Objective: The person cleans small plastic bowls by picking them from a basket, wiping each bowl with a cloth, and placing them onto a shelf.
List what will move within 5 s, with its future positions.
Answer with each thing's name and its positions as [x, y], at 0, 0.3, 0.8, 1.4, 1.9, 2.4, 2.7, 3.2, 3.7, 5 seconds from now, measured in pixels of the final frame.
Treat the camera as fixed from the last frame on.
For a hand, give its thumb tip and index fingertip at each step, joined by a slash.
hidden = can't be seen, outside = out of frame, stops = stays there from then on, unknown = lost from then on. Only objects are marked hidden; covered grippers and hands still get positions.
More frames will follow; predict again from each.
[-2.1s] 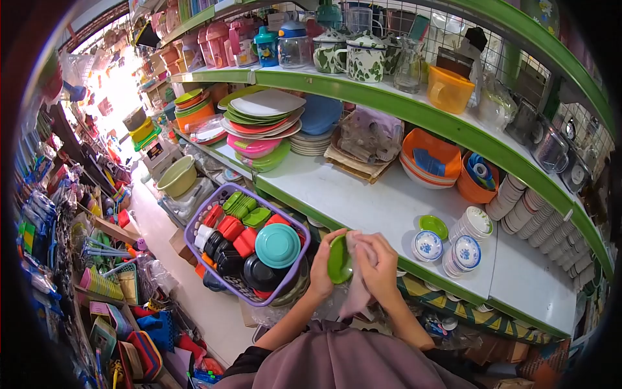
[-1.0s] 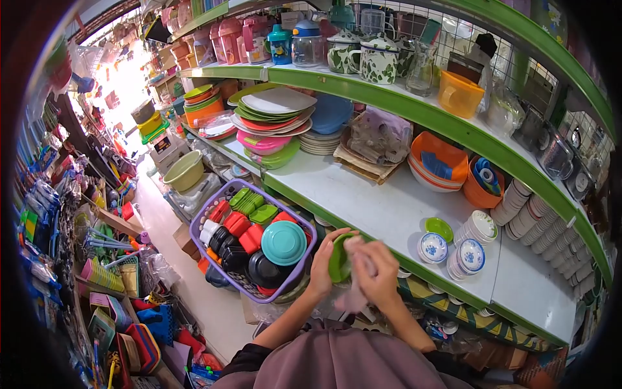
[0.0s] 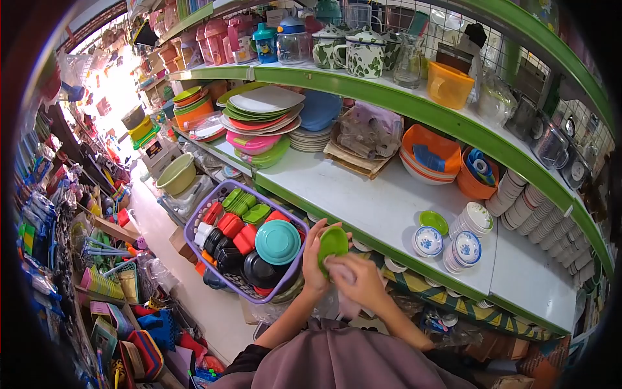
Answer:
pink cloth: [346, 292] [347, 291] [346, 300] [361, 296] [368, 276] [377, 278] [372, 296] [375, 284] [371, 286] [380, 269]
small green oval dish: [332, 249] [331, 255] [327, 256] [335, 259] [349, 267] [356, 266] [346, 256] [357, 262] [355, 260] [362, 245]
left hand: [314, 238]/[327, 221] [314, 251]/[326, 222] [308, 241]/[330, 224] [312, 245]/[338, 231] [334, 248]/[353, 247] [337, 245]/[361, 236] [333, 238]/[354, 231] [342, 238]/[366, 239] [340, 239]/[363, 234] [342, 231]/[357, 225]
right hand: [335, 273]/[331, 262] [329, 268]/[336, 257] [344, 260]/[343, 256] [347, 269]/[340, 258] [365, 251]/[362, 239] [378, 249]/[380, 237] [378, 263]/[380, 259] [378, 254]/[380, 244] [378, 252]/[379, 244] [374, 265]/[384, 255]

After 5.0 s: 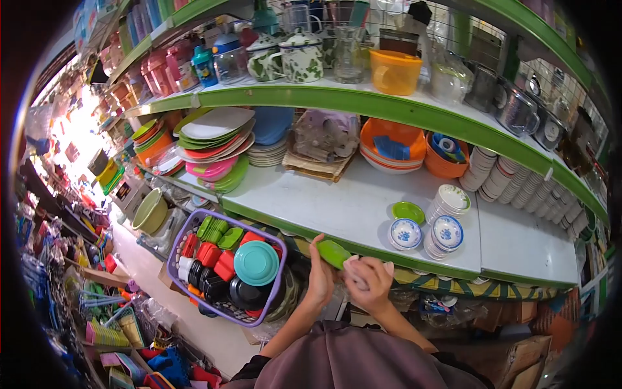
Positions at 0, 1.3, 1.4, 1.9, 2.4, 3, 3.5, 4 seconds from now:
pink cloth: [357, 276] [389, 290] [365, 290] [297, 285] [289, 304] [289, 313] [303, 300] [294, 286]
small green oval dish: [334, 254] [407, 212] stops
stack of teal bowls: [257, 263] [257, 263] [257, 263] [255, 263] [244, 292] stops
left hand: [310, 244]/[326, 234] [351, 241]/[353, 236] [314, 253]/[313, 251] [249, 264]/[239, 269] [236, 291]/[229, 290] [244, 293]/[235, 286] [259, 266]/[255, 265] [250, 262]/[250, 258]
right hand: [349, 272]/[357, 262] [384, 277]/[394, 260] [356, 277]/[360, 262] [270, 254]/[270, 244] [253, 293]/[251, 280] [265, 303]/[264, 283] [295, 272]/[300, 265] [290, 261]/[295, 251]

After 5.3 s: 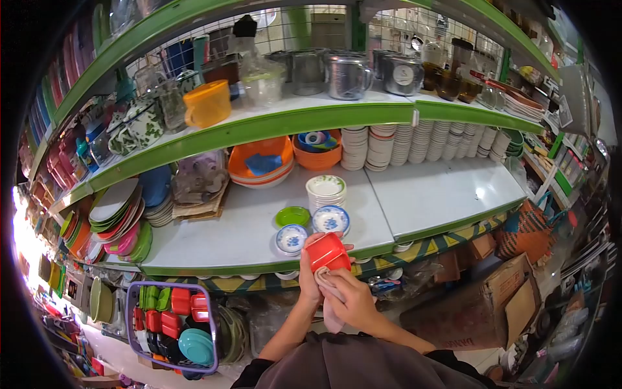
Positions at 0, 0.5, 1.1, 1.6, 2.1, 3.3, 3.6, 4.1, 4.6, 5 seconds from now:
pink cloth: [331, 303] [390, 267] [410, 264] [404, 286] [421, 271] [406, 288] [401, 293] [407, 286] [402, 283] [401, 282]
red two-compartment dish: [328, 255] [370, 247] [393, 242] [403, 237] [408, 240] [392, 244] [397, 249] [397, 261] [393, 253] [394, 258]
left hand: [300, 250]/[322, 234] [349, 238]/[368, 221] [381, 233]/[396, 218] [389, 226]/[404, 216] [395, 223]/[414, 216] [377, 224]/[399, 222] [386, 231]/[405, 227] [390, 244]/[412, 235] [388, 238]/[408, 235] [388, 237]/[407, 235]
right hand: [327, 294]/[324, 278] [384, 265]/[384, 250] [403, 259]/[409, 248] [402, 261]/[406, 254] [420, 254]/[423, 243] [399, 269]/[399, 256] [396, 274]/[397, 261] [410, 263]/[413, 250] [401, 259]/[407, 249] [399, 264]/[406, 253]

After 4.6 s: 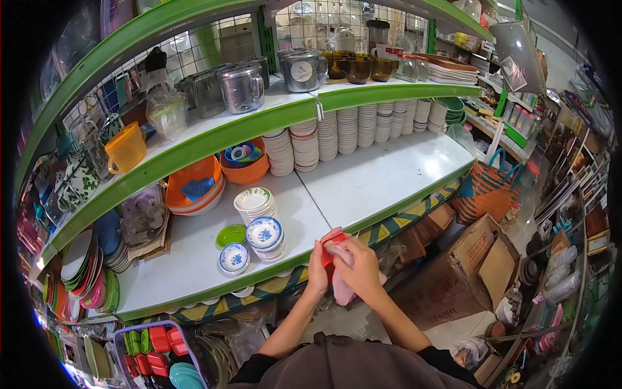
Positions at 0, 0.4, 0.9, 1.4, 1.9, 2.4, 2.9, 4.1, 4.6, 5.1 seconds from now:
pink cloth: [342, 280] [343, 279] [338, 282] [327, 294] [342, 302] [347, 281] [343, 283] [344, 291] [365, 280] [333, 289]
red two-compartment dish: [330, 251] [331, 257] [325, 257] [321, 249] [322, 254] [326, 253] [326, 252] [320, 256] [317, 253] [315, 253]
left hand: [317, 239]/[341, 230] [315, 238]/[339, 231] [307, 241]/[333, 232] [295, 238]/[321, 224] [294, 242]/[321, 227] [332, 249]/[314, 227] [301, 237]/[321, 226] [307, 248]/[323, 232] [297, 244]/[315, 228] [284, 243]/[308, 225]
right hand: [336, 257]/[339, 246] [336, 262]/[340, 249] [335, 259]/[338, 245] [320, 277]/[318, 266] [339, 265]/[339, 258] [337, 265]/[346, 249] [343, 254]/[350, 244] [344, 268]/[333, 257] [332, 278]/[316, 270] [332, 268]/[326, 259]

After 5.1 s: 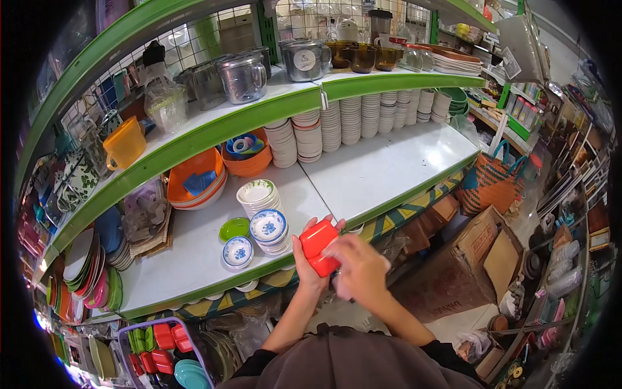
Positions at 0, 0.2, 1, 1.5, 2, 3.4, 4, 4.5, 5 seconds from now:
pink cloth: [340, 283] [323, 274] [345, 271] [364, 274] [345, 253] [343, 267] [343, 273] [343, 254] [307, 299]
red two-compartment dish: [321, 246] [324, 242] [317, 246] [318, 245] [321, 249] [313, 244] [327, 234] [314, 222] [315, 222]
left hand: [289, 236]/[313, 217] [293, 232]/[318, 215] [285, 231]/[304, 216] [283, 233]/[305, 220] [286, 236]/[313, 216] [284, 228]/[306, 213] [311, 232]/[314, 226] [319, 232]/[293, 223] [277, 293]/[271, 285]
right hand: [339, 261]/[333, 252] [324, 269]/[316, 257] [336, 263]/[329, 250] [325, 275]/[319, 265] [338, 247]/[340, 234] [331, 257]/[334, 245] [345, 242]/[351, 230] [333, 206]/[334, 205] [294, 280]/[298, 263]

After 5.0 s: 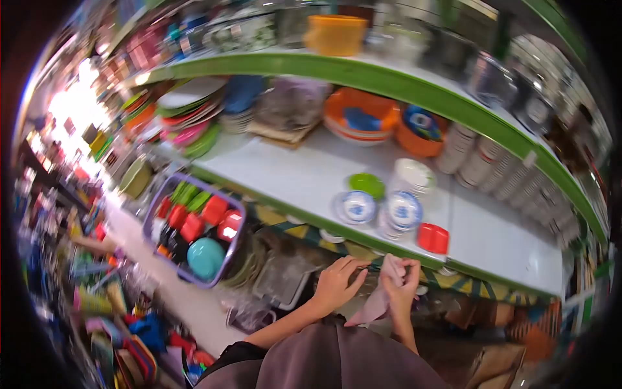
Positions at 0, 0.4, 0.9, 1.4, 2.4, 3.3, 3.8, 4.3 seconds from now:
pink cloth: [379, 297] [259, 267] [252, 252] [239, 259] [388, 284] [397, 300] [391, 312] [394, 300]
red two-compartment dish: [229, 226] [229, 226] [228, 225] [212, 224] [382, 256] [393, 270] [386, 263] [382, 272]
left hand: [365, 272]/[367, 262] [232, 247]/[230, 242] [216, 229]/[215, 228] [198, 218]/[212, 202] [376, 228]/[412, 232] [398, 254]/[423, 245] [385, 244]/[412, 238] [389, 255]/[412, 244]
right hand: [384, 273]/[402, 263] [250, 236]/[252, 228] [229, 220]/[233, 208] [231, 221]/[237, 210] [401, 273]/[404, 255] [413, 280]/[415, 260] [400, 286]/[396, 270] [402, 281]/[402, 268]

